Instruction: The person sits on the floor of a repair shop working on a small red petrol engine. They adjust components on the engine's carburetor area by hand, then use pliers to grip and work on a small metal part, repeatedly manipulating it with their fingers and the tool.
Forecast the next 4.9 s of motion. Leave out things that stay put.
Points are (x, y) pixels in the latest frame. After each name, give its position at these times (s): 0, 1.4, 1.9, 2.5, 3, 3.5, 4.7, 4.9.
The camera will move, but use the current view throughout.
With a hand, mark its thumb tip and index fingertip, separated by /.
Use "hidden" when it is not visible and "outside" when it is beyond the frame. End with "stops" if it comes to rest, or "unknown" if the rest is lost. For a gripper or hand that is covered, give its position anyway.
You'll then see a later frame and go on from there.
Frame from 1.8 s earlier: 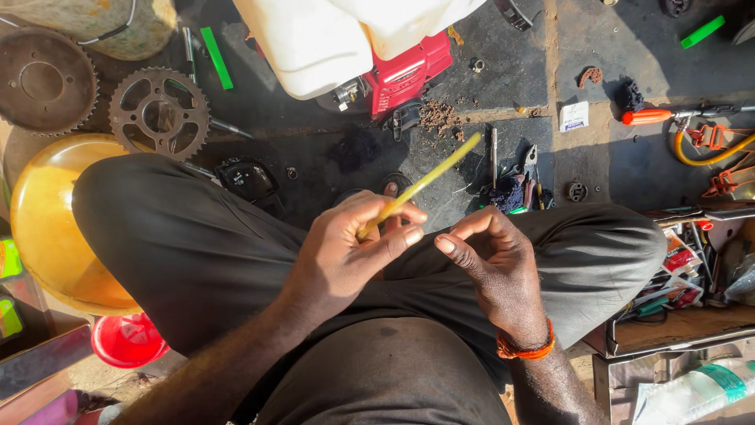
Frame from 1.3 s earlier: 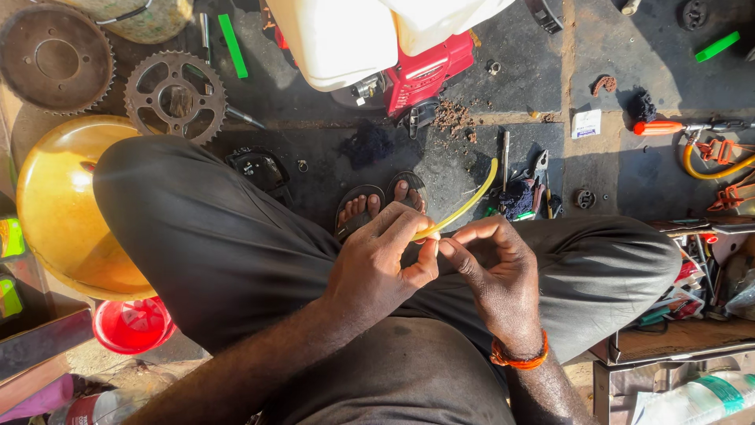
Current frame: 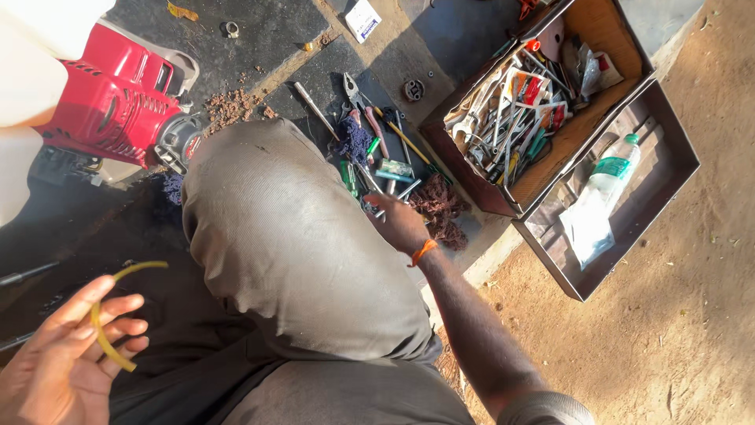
thin yellow fuel tube: (97, 308) (91, 333) (163, 328) (144, 251) (123, 235) (105, 210) (171, 230) (112, 240)
pink-handled pliers: (362, 106) (334, 75) (365, 27) (133, 229) outside outside outside outside
left hand: (87, 328)/(103, 285) (81, 322)/(84, 296) (147, 303)/(155, 275) (123, 254)/(130, 237) (101, 251)/(103, 239) (118, 244)/(113, 236) (151, 249)/(174, 233) (99, 250)/(105, 234)
right hand: (367, 215)/(369, 197) (362, 115)/(383, 116) (396, 26)/(406, 38) (264, 160)/(263, 154) (220, 284)/(213, 281) (226, 293)/(228, 300) (282, 307)/(224, 313) (285, 309)/(206, 288)

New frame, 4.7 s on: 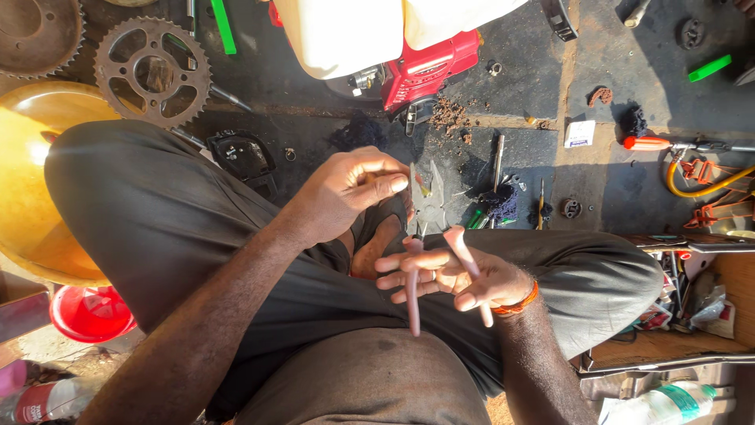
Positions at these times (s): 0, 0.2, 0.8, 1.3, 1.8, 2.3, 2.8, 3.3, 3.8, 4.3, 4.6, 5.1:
thin yellow fuel tube: (420, 183) (385, 157) (372, 176) (374, 177) (379, 178) (421, 202) (411, 194) hidden hidden hidden hidden (462, 173)
pink-handled pliers: (432, 230) (432, 231) (419, 200) (417, 203) (419, 201) (435, 214) (427, 210) (421, 209) (434, 186) (419, 192) (435, 191) (440, 211)
left hand: (402, 184)/(413, 184) (374, 156)/(381, 148) (392, 171)/(394, 162) (394, 177)/(393, 164) (397, 181)/(396, 167) (407, 205)/(412, 188) (400, 201)/(404, 187) (401, 194)/(405, 183) (422, 161)/(419, 158) (408, 167)/(405, 168) (403, 185)/(402, 188) (430, 122)/(462, 145)
right hand: (464, 302)/(412, 267) (448, 302)/(405, 239) (405, 254)/(401, 194) (405, 254)/(405, 200) (400, 240)/(396, 208) (428, 224)/(445, 211) (412, 219)/(434, 205) (408, 223)/(431, 206) (421, 196)/(424, 198) (408, 211)/(410, 223) (423, 211)/(432, 211) (430, 229)/(410, 240)

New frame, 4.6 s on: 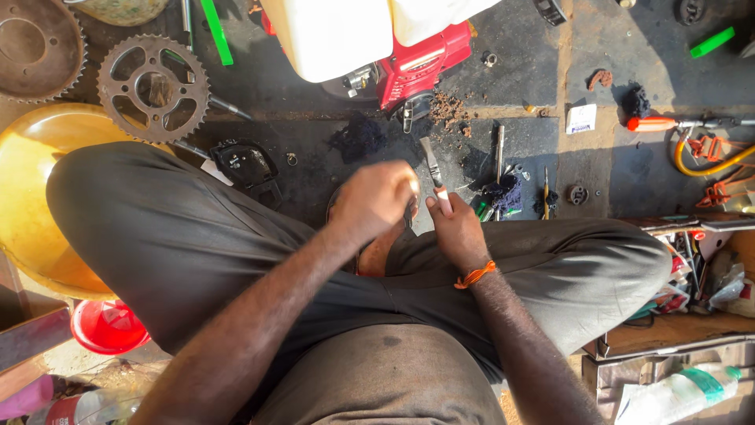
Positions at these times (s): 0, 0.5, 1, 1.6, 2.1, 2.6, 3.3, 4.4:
pink-handled pliers: (438, 185) (441, 204) (435, 202) (541, 151) (536, 162) stops
left hand: (404, 181)/(404, 184) (428, 116)/(462, 138) (425, 114)/(465, 138) (419, 154)/(436, 144) (408, 148)/(414, 144) (400, 152)/(408, 163) (373, 71)/(382, 76) (377, 97)/(372, 99)
right hand: (427, 205)/(436, 205) (433, 223)/(415, 235) (447, 222)/(413, 201) (530, 137)/(529, 146) (446, 152)/(449, 131) (398, 166)/(401, 160) (424, 188)/(423, 184) (424, 196)/(427, 192)

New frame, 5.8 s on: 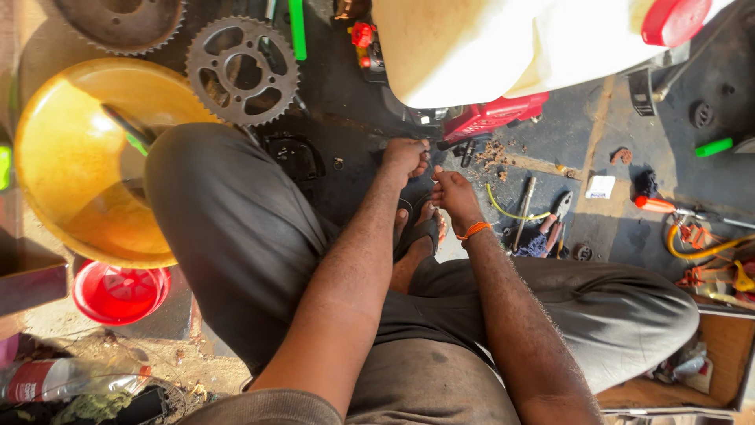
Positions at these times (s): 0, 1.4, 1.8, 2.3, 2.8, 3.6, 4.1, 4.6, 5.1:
red petrol engine with white sprayer tank: (495, 59) (495, 59) (518, 58) (484, 97) stops
left hand: (429, 138)/(430, 147) (358, 59)/(354, 25) (369, 104)/(351, 84) (449, 161)/(454, 165) (453, 164)/(457, 166) (485, 164)/(481, 170) (463, 161)/(464, 170) (478, 175)/(475, 184) (475, 183)/(472, 187)
right hand: (440, 172)/(434, 179) (448, 171)/(445, 188) (467, 182)/(463, 198) (470, 196)/(458, 194) (495, 198)/(487, 194) (511, 188)/(503, 179) (483, 187)/(485, 183) (490, 185)/(493, 180) (500, 206)/(500, 187)

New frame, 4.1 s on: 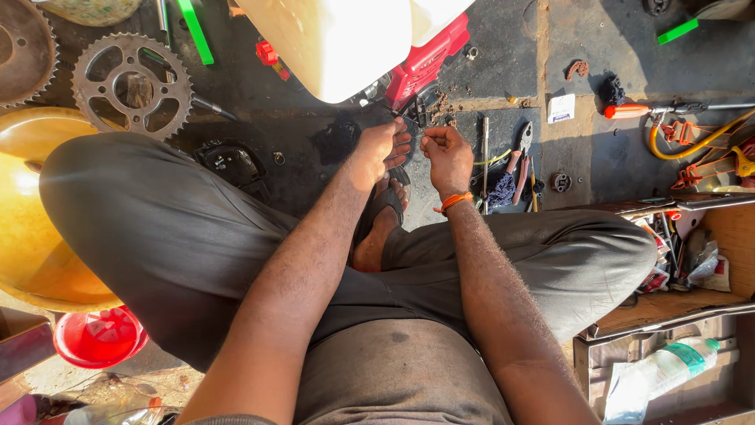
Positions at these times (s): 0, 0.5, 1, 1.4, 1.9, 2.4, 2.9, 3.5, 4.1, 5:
pink-handled pliers: (521, 155) (521, 155) (521, 155) (523, 150) (522, 149) (577, 69) (452, 209) (447, 210) (444, 211) (419, 205)
tiny yellow tube piece: hidden hidden (402, 133) (386, 184) (422, 158) (433, 165) (436, 169) (435, 177) (429, 176) hidden
left hand: (401, 118)/(407, 127) (415, 127)/(417, 138) (392, 134)/(394, 139) (388, 175)/(386, 173) (418, 163)/(414, 156) (423, 171)/(427, 156) (427, 177)/(427, 159) (426, 186)/(424, 168) (418, 185)/(414, 168) (391, 153)/(423, 155)
right hand: (425, 139)/(427, 133) (424, 133)/(426, 127) (415, 149)/(411, 130) (510, 149)/(524, 156) (518, 150)/(543, 162) (574, 96)/(547, 100) (435, 260)/(411, 253) (422, 268)/(424, 268) (415, 263)/(429, 234) (402, 222)/(403, 224)

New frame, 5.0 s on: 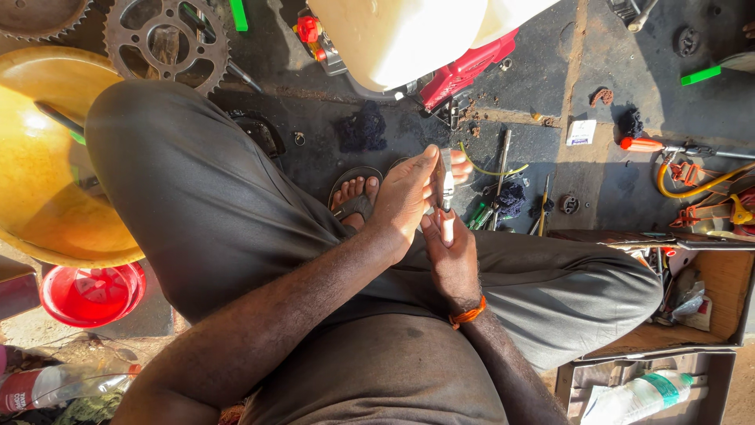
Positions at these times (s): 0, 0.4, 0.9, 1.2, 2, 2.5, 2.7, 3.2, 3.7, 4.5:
pink-handled pliers: (445, 207) (454, 206) (458, 210) (460, 209) (448, 207) (450, 208) (449, 211) (453, 205) (455, 208) (453, 214)
left hand: (429, 151)/(457, 158) (444, 175)/(446, 159) (449, 182)/(446, 169) (454, 184)/(447, 173) (440, 181)/(435, 181) (436, 173)/(439, 176) (434, 175)/(440, 173) (441, 185)/(449, 171) (448, 185)/(447, 169) (444, 181)/(443, 175)
right hand: (424, 221)/(424, 223) (429, 224)/(426, 225) (425, 240)/(424, 217) (428, 241)/(438, 198) (426, 234)/(439, 201) (426, 229)/(427, 215) (428, 226)/(425, 216) (431, 219)/(428, 220) (427, 235)/(435, 205) (420, 240)/(426, 229)

